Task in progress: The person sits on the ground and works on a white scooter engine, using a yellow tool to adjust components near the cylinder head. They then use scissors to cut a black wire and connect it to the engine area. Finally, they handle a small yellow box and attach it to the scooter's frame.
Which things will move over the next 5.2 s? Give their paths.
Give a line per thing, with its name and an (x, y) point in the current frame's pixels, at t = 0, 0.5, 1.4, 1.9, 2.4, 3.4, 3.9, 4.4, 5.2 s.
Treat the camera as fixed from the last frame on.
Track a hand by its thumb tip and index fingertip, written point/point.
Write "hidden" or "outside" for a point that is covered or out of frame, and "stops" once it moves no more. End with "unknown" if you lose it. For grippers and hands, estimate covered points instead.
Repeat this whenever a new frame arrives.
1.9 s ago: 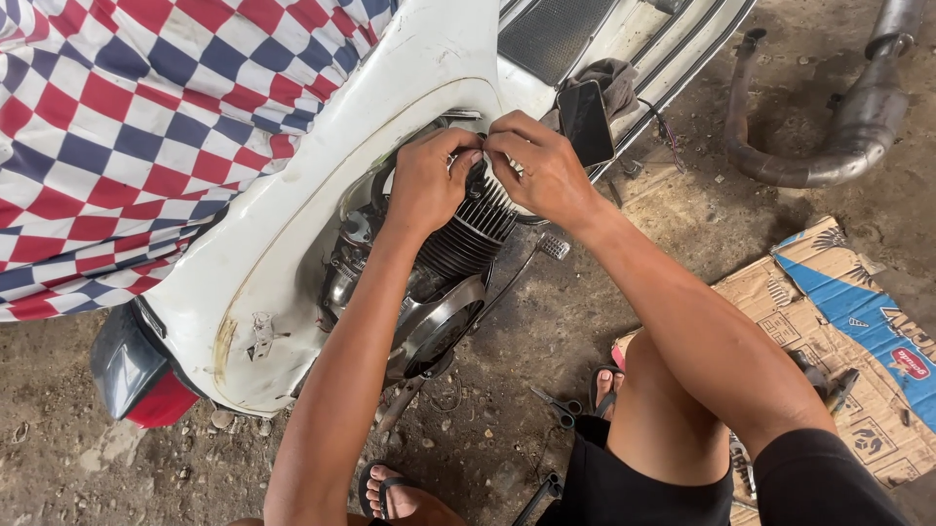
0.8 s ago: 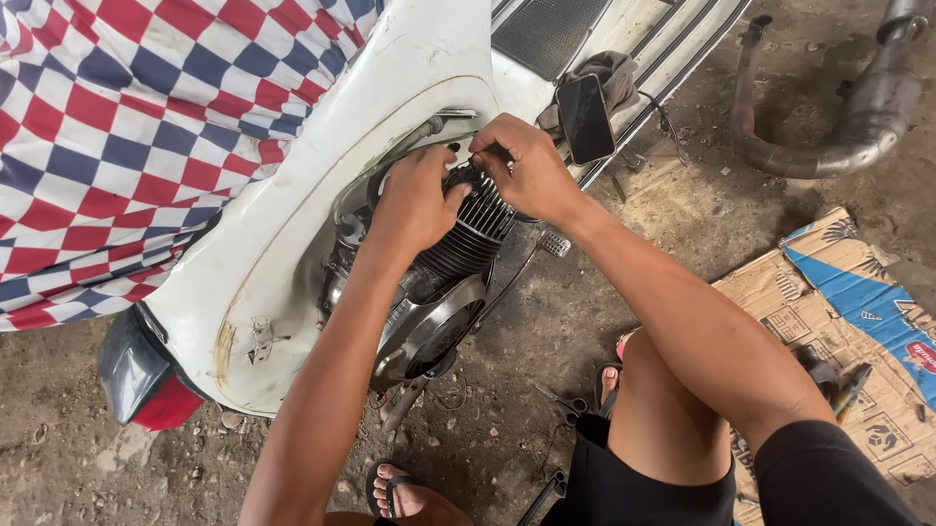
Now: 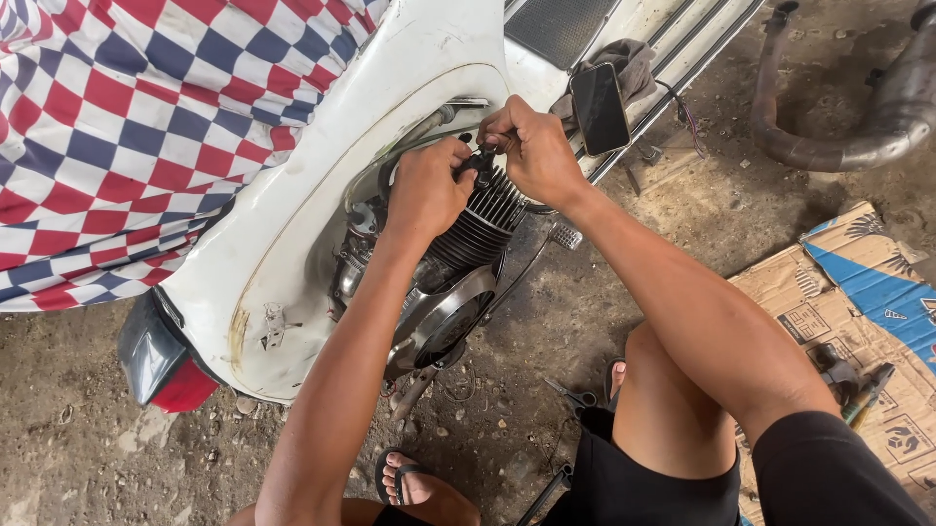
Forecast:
black sleeved wire cable: (478, 159) (482, 151) (477, 144) (480, 145) (478, 143) (470, 142) (493, 148) (491, 151) (488, 156)
left hand: (468, 170)/(467, 153) (477, 162)/(472, 158) (476, 150)/(468, 161) (474, 152)/(466, 163) (476, 152)/(471, 150) (474, 152)/(462, 165) (460, 149)/(461, 174) (481, 151)/(468, 171) (453, 156)/(481, 139)
right hand: (490, 129)/(494, 131) (511, 138)/(498, 131) (484, 129)/(485, 122) (496, 135)/(484, 135) (484, 122)/(487, 129) (494, 116)/(480, 116) (516, 122)/(510, 107) (577, 344)/(567, 328) (579, 409)/(548, 382)

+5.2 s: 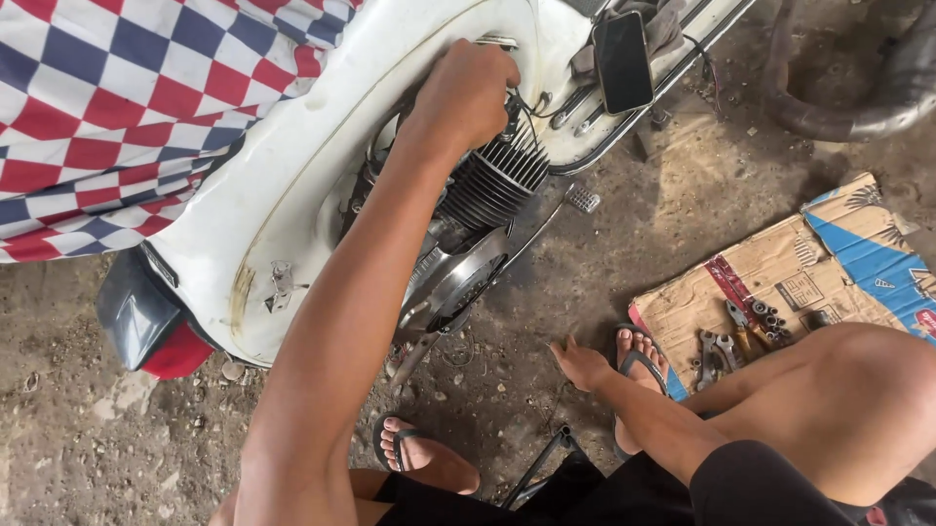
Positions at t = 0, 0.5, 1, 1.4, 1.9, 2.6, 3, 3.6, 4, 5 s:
black-handled scissors: (576, 363) (570, 365) (603, 162) (556, 123) (547, 113) (513, 102) (508, 106) (463, 172) (458, 180) (445, 192)
black sleeved wire cable: (522, 102) (524, 90) (523, 86) (514, 85) (515, 85) (459, 157) (439, 183) (434, 210) (412, 232) (411, 239)
left hand: (484, 101)/(514, 83) (485, 83)/(491, 106) (479, 85)/(495, 99) (499, 77)/(507, 84) (491, 75)/(504, 85) (405, 193)/(415, 194) (368, 287)/(357, 277) (370, 282)/(355, 281) (279, 357)/(286, 349) (312, 361)/(324, 362)
right hand: (582, 372)/(551, 346) (582, 368)/(578, 365) (602, 204)/(593, 162) (552, 159)/(548, 119) (581, 116)/(542, 115) (513, 131)/(504, 88) (516, 119)/(504, 79) (474, 200)/(463, 150) (463, 200)/(460, 148) (447, 197)/(457, 162)

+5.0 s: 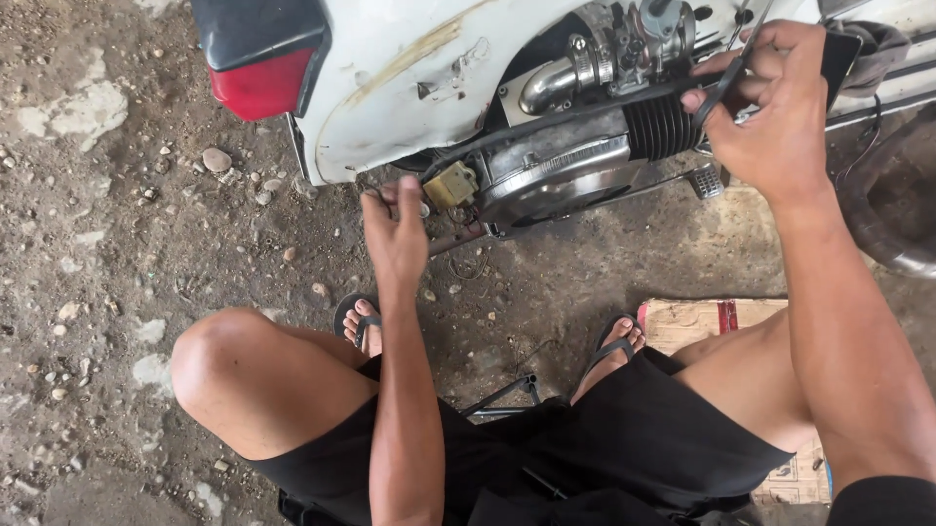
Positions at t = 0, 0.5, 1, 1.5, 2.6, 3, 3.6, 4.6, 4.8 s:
black-handled scissors: (727, 76) (708, 242) (552, 318) (533, 314) hidden hidden hidden hidden hidden
black sleeved wire cable: (563, 120) (599, 106) (599, 106) (599, 106) hidden hidden hidden hidden hidden
left hand: (408, 183)/(405, 193) (426, 271)/(429, 268) (496, 318)/(498, 323) (533, 303)/(533, 297) unknown
right hand: (690, 88)/(756, 53) (713, 211)/(727, 229) (557, 318)/(562, 312) (525, 331)/(533, 328) unknown

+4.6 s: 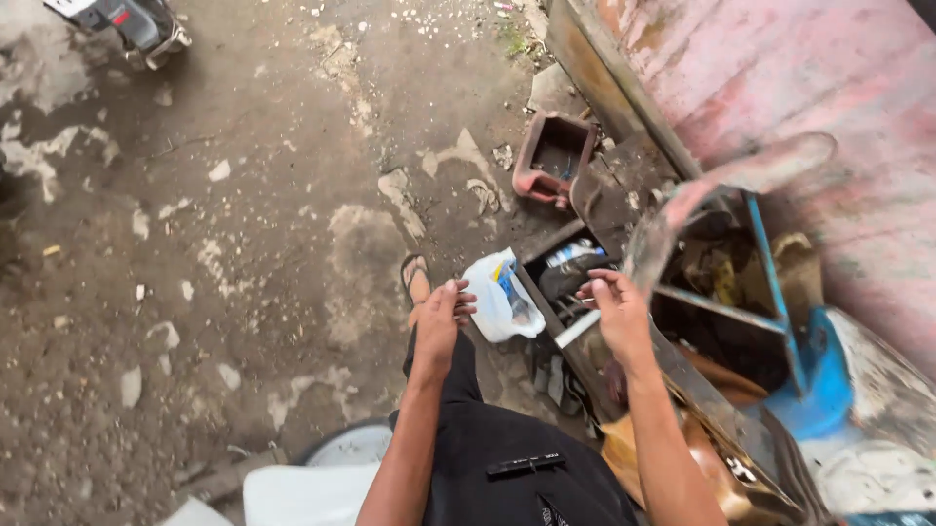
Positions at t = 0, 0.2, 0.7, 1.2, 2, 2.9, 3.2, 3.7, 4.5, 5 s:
small dark bolt: hidden hidden hidden hidden hidden outside (470, 115) (423, 450) outside hidden
left hand: (450, 284)/(467, 284) (439, 150)/(452, 152) outside outside outside outside (486, 103)/(492, 114) (434, 463)/(429, 471) outside outside
right hand: (599, 281)/(590, 274) (572, 145)/(566, 140) outside outside unknown

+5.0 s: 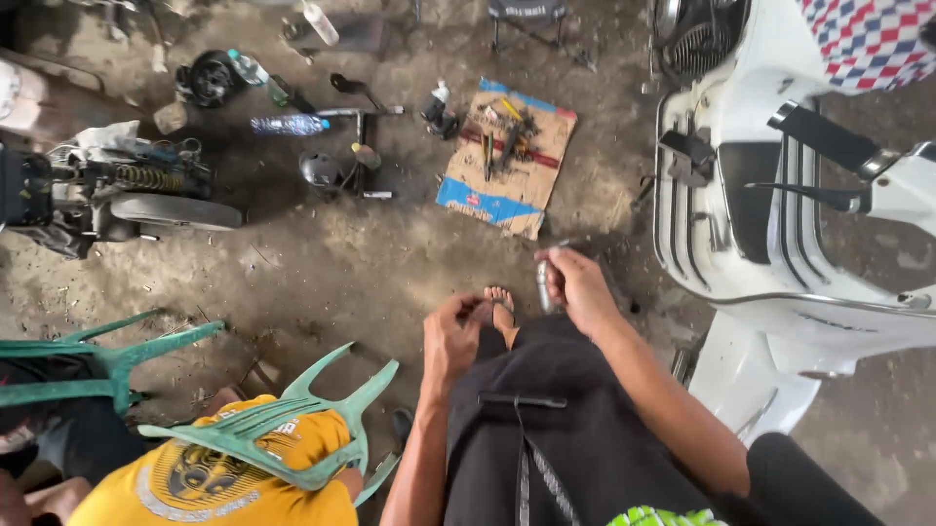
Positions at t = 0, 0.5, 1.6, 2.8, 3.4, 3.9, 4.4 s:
left hand: (492, 308)/(490, 308) (476, 82)/(477, 84) outside outside outside outside outside
right hand: (553, 257)/(539, 264) (582, 110)/(565, 111) outside outside outside outside outside

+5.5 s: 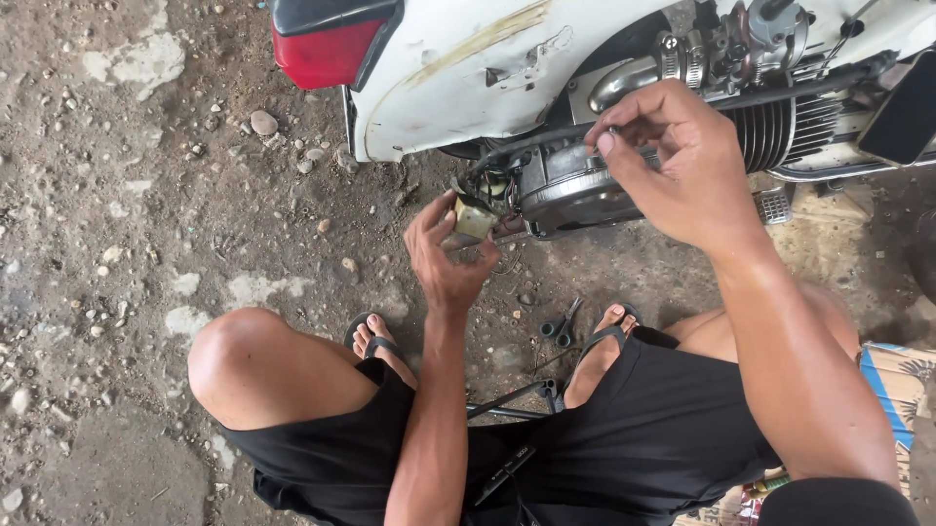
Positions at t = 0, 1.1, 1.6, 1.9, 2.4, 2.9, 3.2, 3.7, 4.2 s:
small yellow box: (474, 218) (501, 240) (500, 240) (497, 237) (500, 241) (508, 245) (510, 242) (523, 217) (529, 191)
left hand: (482, 231)/(456, 218) (473, 187)/(476, 191) (484, 186)/(467, 185) (486, 184)/(465, 182) (490, 181)/(470, 170) (491, 193)/(491, 182) (472, 211)/(472, 191) (474, 199)/(482, 168) (493, 205)/(485, 202)
right hand: (605, 141)/(612, 129) (525, 262)/(513, 230) (525, 262)/(511, 231) (524, 261)/(511, 231) (525, 261)/(510, 229) (532, 271)/(518, 236) (536, 264)/(522, 230) (540, 243)/(532, 205) (551, 218)/(548, 180)

